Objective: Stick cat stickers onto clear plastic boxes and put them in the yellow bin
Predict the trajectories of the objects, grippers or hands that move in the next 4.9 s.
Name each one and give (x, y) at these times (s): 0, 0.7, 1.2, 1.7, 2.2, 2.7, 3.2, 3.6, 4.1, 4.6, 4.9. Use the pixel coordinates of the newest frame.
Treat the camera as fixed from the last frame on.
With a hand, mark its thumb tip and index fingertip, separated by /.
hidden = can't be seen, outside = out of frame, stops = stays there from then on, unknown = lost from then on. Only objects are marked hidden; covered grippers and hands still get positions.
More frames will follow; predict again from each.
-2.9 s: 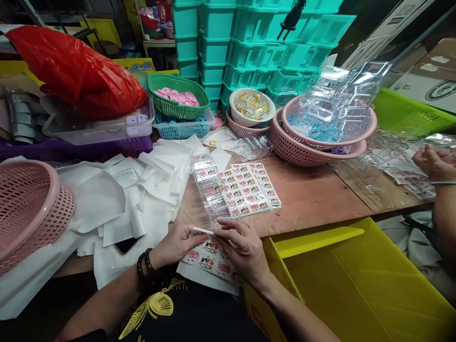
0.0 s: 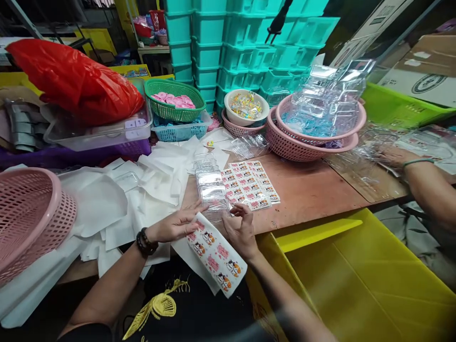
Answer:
cat sticker sheet with white backing: (212, 253) (206, 254) (206, 256) (208, 253) (209, 251) (206, 244) (211, 262) (211, 260) (214, 242) stops
cat sticker: (218, 213) (257, 199) (214, 212) stops
cat sticker: hidden hidden hidden hidden hidden hidden hidden (247, 218) (213, 199) stops
left hand: (200, 228)/(208, 229) (187, 232)/(200, 233) (188, 243)/(194, 248) (193, 240)/(196, 247) (199, 234)/(196, 243) (201, 235)/(195, 214) (212, 248)/(199, 251) (209, 243)/(200, 244) (203, 237)/(199, 239) stops
right hand: (226, 215)/(234, 203) (251, 219)/(258, 206) (213, 208)/(224, 212) (214, 208)/(223, 212) (220, 211)/(225, 208) (217, 241)/(221, 240) (224, 236)/(223, 237) (251, 219)/(252, 220) (212, 194)/(220, 199) stops

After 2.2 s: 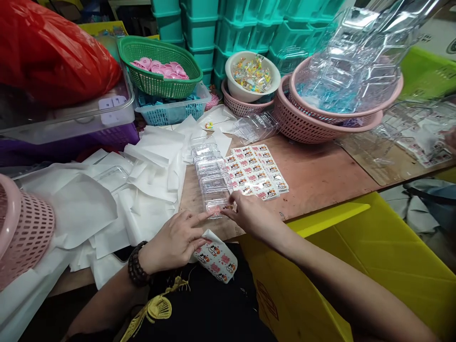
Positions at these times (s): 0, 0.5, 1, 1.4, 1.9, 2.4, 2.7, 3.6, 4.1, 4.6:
cat sticker sheet with white backing: (215, 256) (212, 254) (220, 274) (219, 270) (219, 243) (219, 243) (218, 240) (220, 245) (224, 257) (217, 247)
cat sticker: hidden hidden hidden (263, 225) (216, 197) stops
left hand: (203, 239)/(200, 247) (206, 244)/(197, 217) (220, 258)/(205, 258) (216, 252)/(204, 249) (208, 239)/(202, 240) (209, 240)/(200, 243) (207, 238)/(200, 241) (208, 237)/(202, 241) (209, 245)/(208, 248) (209, 241)/(206, 229)
right hand: (224, 209)/(230, 204) (226, 249)/(230, 246) (235, 245)/(231, 243) (269, 227)/(270, 228) (216, 192)/(225, 195) (213, 192)/(223, 196) (213, 192)/(224, 195) (225, 204)/(241, 207) (228, 209)/(234, 213) (222, 240)/(224, 240)

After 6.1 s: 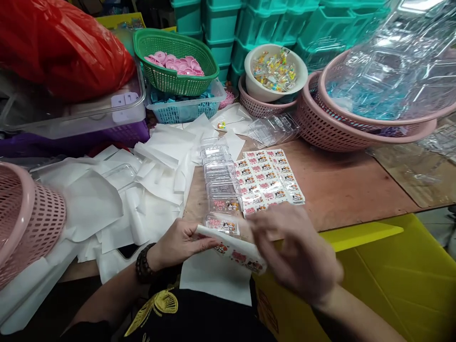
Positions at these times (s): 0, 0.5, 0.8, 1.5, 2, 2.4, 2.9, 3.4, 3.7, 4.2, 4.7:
cat sticker sheet with white backing: (224, 258) (226, 238) (226, 239) (227, 244) (226, 249) (226, 250) (226, 250) (225, 247) stops
cat sticker: (239, 222) (221, 190) (221, 190) (221, 192) (221, 193) (221, 192) stops
left hand: (218, 241)/(221, 238) (215, 230)/(219, 224) (217, 231)/(219, 226) (219, 234)/(224, 228) (218, 234)/(224, 231) (218, 232)/(223, 229) stops
right hand: (253, 209)/(253, 209) (222, 183)/(233, 186) (225, 183)/(231, 187) (226, 189)/(232, 188) (223, 188)/(230, 193) (222, 188)/(230, 192) (221, 190)/(230, 192) (218, 187)/(232, 187) stops

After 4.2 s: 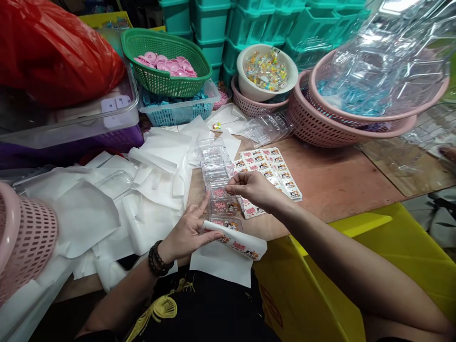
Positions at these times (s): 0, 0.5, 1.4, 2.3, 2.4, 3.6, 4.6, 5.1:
cat sticker sheet with white backing: (228, 250) (228, 249) (226, 251) (228, 276) (226, 277) (211, 231) (214, 234) (218, 266)
cat sticker: hidden hidden hidden hidden (262, 222) (218, 170) stops
left hand: (220, 235)/(222, 231) (220, 236)/(223, 231) (216, 229)/(217, 224) (229, 249)/(221, 247) (230, 256)/(217, 250) (210, 207)/(206, 208) (212, 213)/(209, 211) (221, 230)/(222, 226)
right hand: (220, 189)/(230, 190) (220, 188)/(229, 190) (238, 246)/(243, 232) (250, 239)/(251, 235) (260, 238)/(252, 240) (220, 164)/(227, 168) (230, 219)/(228, 212) (227, 226)/(226, 229)

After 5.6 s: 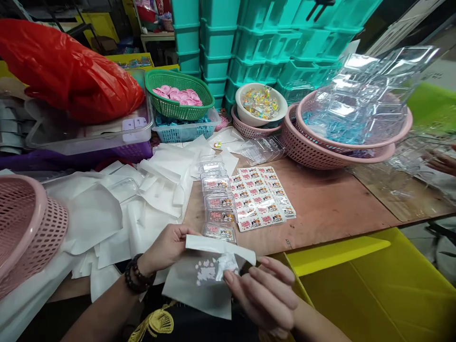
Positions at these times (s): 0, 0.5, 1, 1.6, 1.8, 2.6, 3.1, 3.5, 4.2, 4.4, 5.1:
cat sticker sheet with white backing: (207, 270) (140, 174) (136, 177) stops
cat sticker: (212, 271) (282, 187) (265, 194) (260, 196) (258, 197) hidden hidden (294, 195) (252, 183) (245, 184) (240, 187)
left hand: (205, 248)/(202, 243) (132, 171)/(110, 161) (206, 222)/(197, 206) (203, 240)/(200, 218) (206, 243)/(204, 208) (227, 232)/(226, 196) (226, 228)/(218, 188) (223, 226)/(206, 187) (223, 227)/(207, 191) (219, 225)/(201, 193) (215, 211)/(206, 194)
right hand: (230, 259)/(222, 272) (258, 217)/(280, 192) (239, 225)/(264, 198) (237, 222)/(258, 200) (236, 221)/(257, 201) (236, 220)/(253, 201) (246, 218)/(266, 213) (262, 214)/(290, 208) (233, 213)/(250, 190) (227, 210)/(246, 189) (229, 215)/(243, 195)

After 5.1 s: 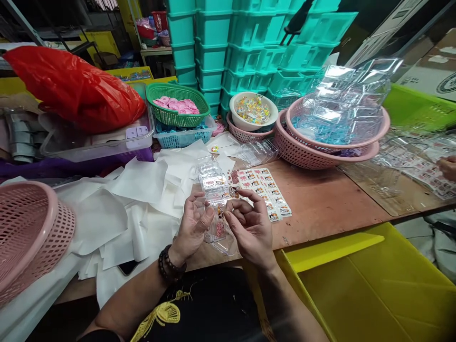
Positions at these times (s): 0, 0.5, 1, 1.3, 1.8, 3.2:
cat sticker: (234, 184) (255, 178) (228, 174) (223, 177) stops
left hand: (212, 207)/(205, 194) (199, 193)/(197, 186) (202, 197)/(205, 190) (201, 197)/(205, 191) (201, 197)/(206, 191) (213, 222)/(204, 189)
right hand: (225, 209)/(237, 192) (241, 205)/(260, 182) (217, 204)/(235, 182) (214, 207)/(229, 183) (213, 206)/(227, 184) (211, 200)/(228, 184)

